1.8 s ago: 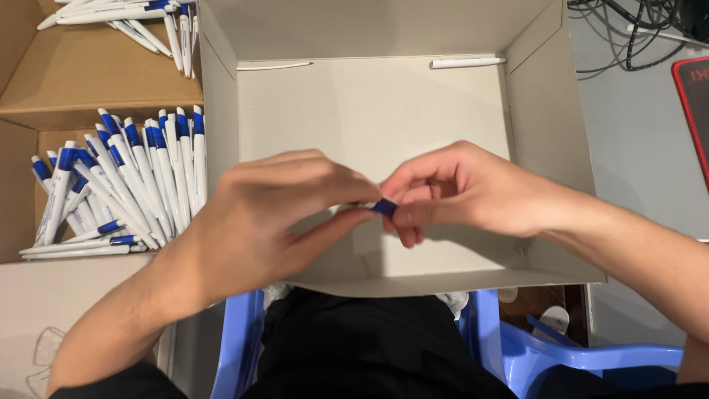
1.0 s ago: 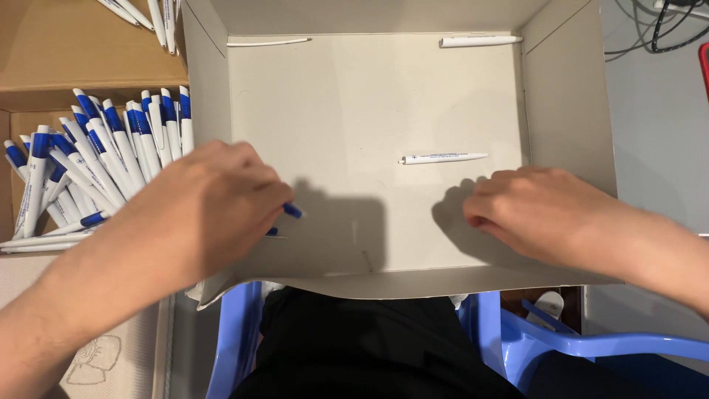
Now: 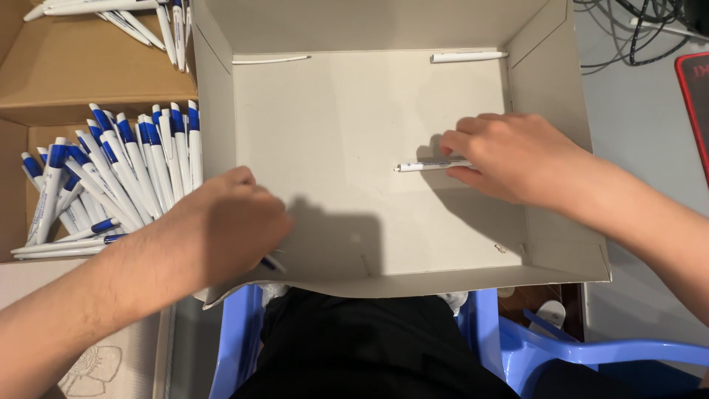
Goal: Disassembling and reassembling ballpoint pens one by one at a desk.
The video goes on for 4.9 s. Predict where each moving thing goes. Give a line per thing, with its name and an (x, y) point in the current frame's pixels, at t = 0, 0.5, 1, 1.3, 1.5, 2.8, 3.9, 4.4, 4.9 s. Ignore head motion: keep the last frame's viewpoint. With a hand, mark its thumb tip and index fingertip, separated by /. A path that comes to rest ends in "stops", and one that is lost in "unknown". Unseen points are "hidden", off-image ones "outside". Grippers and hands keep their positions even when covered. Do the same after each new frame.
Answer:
white pen barrel: (440, 166) (430, 135) (398, 144) (404, 128) (403, 120) (457, 50) (452, 54) (462, 50) (471, 47)
thin white ink refill: hidden hidden hidden (355, 150) (354, 147) (372, 103) (377, 115) (377, 117) (375, 127)
small metal spring: hidden hidden hidden hidden hidden (387, 84) (399, 98) (397, 104) (406, 128)
left hand: (248, 219)/(233, 247) (338, 170)/(330, 158) (349, 162)/(349, 160) (344, 151)/(353, 153) (340, 150)/(348, 154) (327, 137)/(335, 146) (333, 144)/(337, 154) (329, 145)/(335, 154) (316, 129)/(323, 140)
right hand: (456, 170)/(456, 154) (442, 143)/(448, 130) (407, 151)/(407, 141) (408, 134)/(409, 124) (413, 123)/(414, 112) (469, 67)/(474, 66) (451, 88)/(426, 58) (464, 91)/(447, 46) (454, 49)/(454, 73)

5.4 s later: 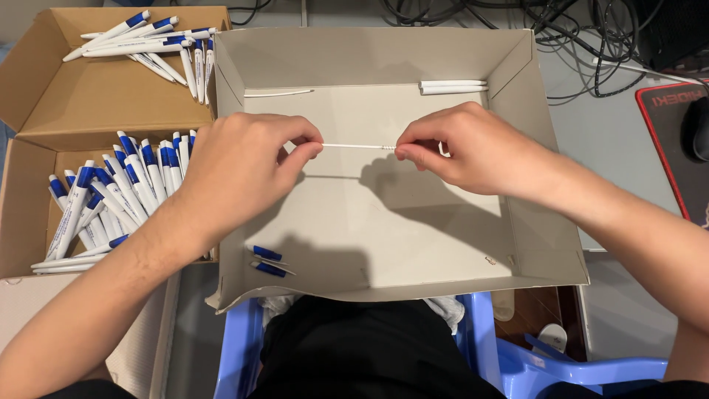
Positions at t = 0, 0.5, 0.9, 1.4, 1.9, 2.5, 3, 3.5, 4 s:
thin white ink refill: (361, 146) (295, 89) (281, 88) stops
small metal spring: (391, 147) hidden hidden hidden hidden (390, 282) stops
white ballpoint pen body: hidden hidden hidden hidden hidden hidden (172, 194) (126, 127) (360, 173)
blue pen cap with white clip: hidden hidden hidden hidden hidden hidden hidden (77, 83) (305, 178)
left hand: (313, 143)/(314, 148) (258, 90)/(260, 92) (228, 81)/(238, 78) (229, 39)/(225, 37) (171, 149)/(164, 152) (182, 159)/(177, 142) (182, 152)/(184, 147) (96, 100)/(42, 58) (335, 187)/(343, 173)
right hand: (401, 152)/(404, 161) (416, 191)/(410, 188) (406, 232)/(402, 227) (391, 241)/(409, 242) (391, 272)/(400, 274) (400, 258)/(411, 255) (420, 209)/(414, 214) (422, 191)/(417, 200) (436, 151)/(411, 131)

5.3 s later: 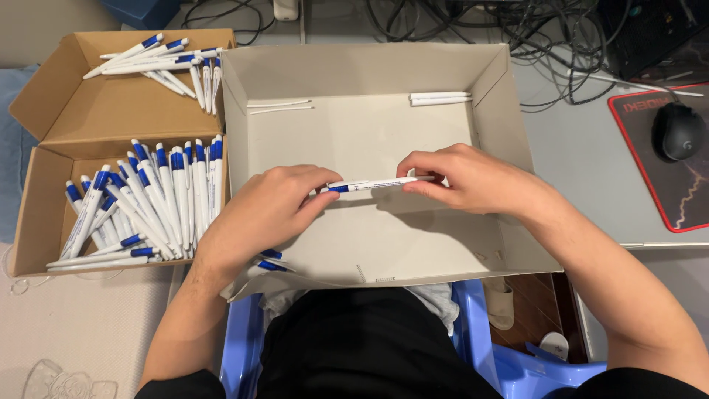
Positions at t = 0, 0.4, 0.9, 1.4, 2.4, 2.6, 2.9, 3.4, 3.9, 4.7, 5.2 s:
blue pen cap with white clip: (338, 188) (335, 189) (338, 198) (343, 204) (345, 194) (345, 191) (345, 201) (346, 200) (349, 196) (342, 199) (340, 200)
left hand: (333, 194)/(340, 189) (331, 202)/(341, 184) (339, 210)/(344, 194) (345, 217)/(344, 204) (338, 205)/(338, 209) (338, 198)/(358, 192) (341, 208)/(352, 199) (346, 208)/(321, 205) (305, 190)/(328, 196) (335, 204)/(323, 218) (336, 205)/(338, 210)
right hand: (408, 186)/(403, 182) (412, 179)/(413, 195) (408, 183)/(417, 202) (409, 191)/(418, 209) (407, 188)/(421, 198) (405, 190)/(390, 199) (404, 194)/(409, 210) (418, 189)/(425, 203) (414, 197)/(422, 210) (400, 190)/(398, 195) (399, 188)/(415, 198)

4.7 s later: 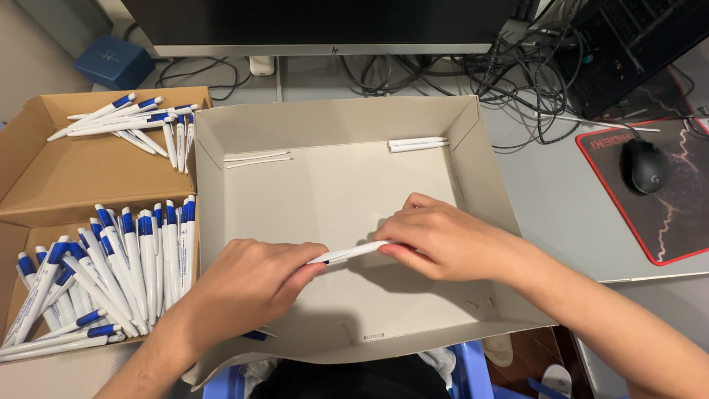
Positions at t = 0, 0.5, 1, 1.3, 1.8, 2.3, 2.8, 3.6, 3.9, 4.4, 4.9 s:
left hand: (316, 265)/(304, 279) (317, 266)/(320, 270) (320, 269)/(323, 267) (320, 267)/(325, 269) (320, 269)/(325, 271) (318, 269)/(326, 271) (320, 271)/(325, 275) stops
right hand: (383, 249)/(382, 252) (383, 246)/(399, 254) (380, 255)/(393, 255) (383, 259)/(399, 261) (387, 258)/(406, 260) (389, 258)/(407, 262) (389, 262)/(405, 259) (386, 254)/(400, 261) (384, 255)/(394, 258) (385, 254)/(392, 260) (388, 267)/(391, 253)

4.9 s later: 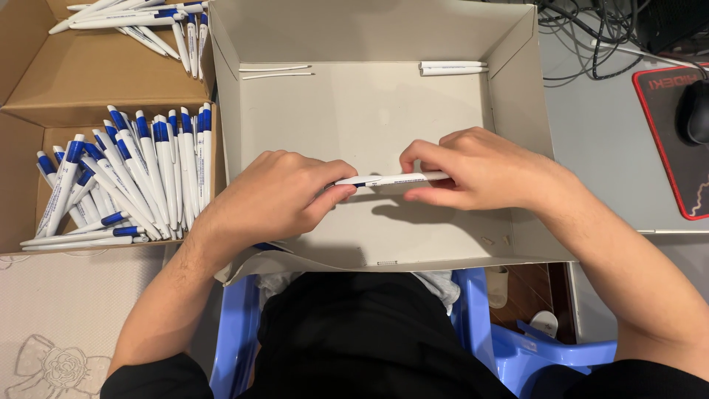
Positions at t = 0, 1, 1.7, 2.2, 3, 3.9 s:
white ballpoint pen body: (392, 178) (396, 175) (409, 158) (404, 167) (398, 182) (455, 103)
blue pen cap with white clip: (354, 183) (356, 181) (334, 157) (324, 159) (310, 169) (222, 172)
thin white ink refill: hidden hidden hidden hidden (353, 190) (318, 171)
left hand: (346, 188)/(343, 197) (346, 189)/(347, 192) (325, 168)/(332, 175) (353, 194)/(346, 176) (336, 192)/(302, 196) (262, 192)/(224, 197)
right hand: (412, 190)/(416, 175) (413, 180)/(417, 178) (417, 156)/(420, 167) (415, 173)/(406, 168) (409, 189)/(400, 176) (479, 105)/(469, 111)

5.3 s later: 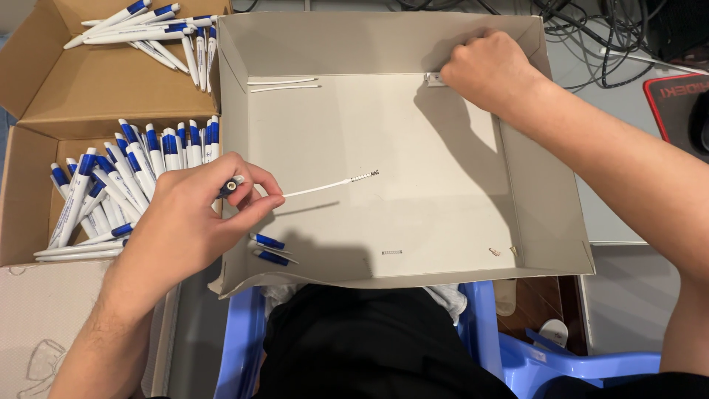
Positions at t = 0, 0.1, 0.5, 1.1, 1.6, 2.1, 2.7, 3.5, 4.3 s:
white ballpoint pen body: (441, 76) (442, 77) (439, 78) (438, 75) (457, 74) stops
blue pen cap with white clip: (230, 186) (231, 185) (236, 187) (240, 186) (252, 187) (246, 190) (240, 185) (232, 171) (255, 186)
thin white ink refill: (330, 185) (332, 185) (336, 187) (339, 187) (342, 181) (338, 184) (333, 178) (330, 159) (278, 122)
small metal spring: (363, 176) (365, 176) (369, 178) (374, 179) (376, 174) (375, 178) (383, 221) (392, 272) (392, 272)
left hand: (271, 201)/(232, 208) (271, 202)/(235, 209) (277, 202)/(240, 209) (281, 202)/(247, 209) (285, 197)/(285, 192) (281, 197)/(272, 198) (279, 196)/(277, 187) (275, 189)/(252, 177) (264, 192)/(274, 173)
right hand: (504, 75)/(482, 90) (503, 75)/(481, 91) (499, 75)/(484, 91) (457, 87)/(475, 94) (384, 149)/(383, 176) (388, 180)/(391, 193) (394, 258)/(395, 258) (360, 157)/(357, 153) (297, 110)/(306, 113)

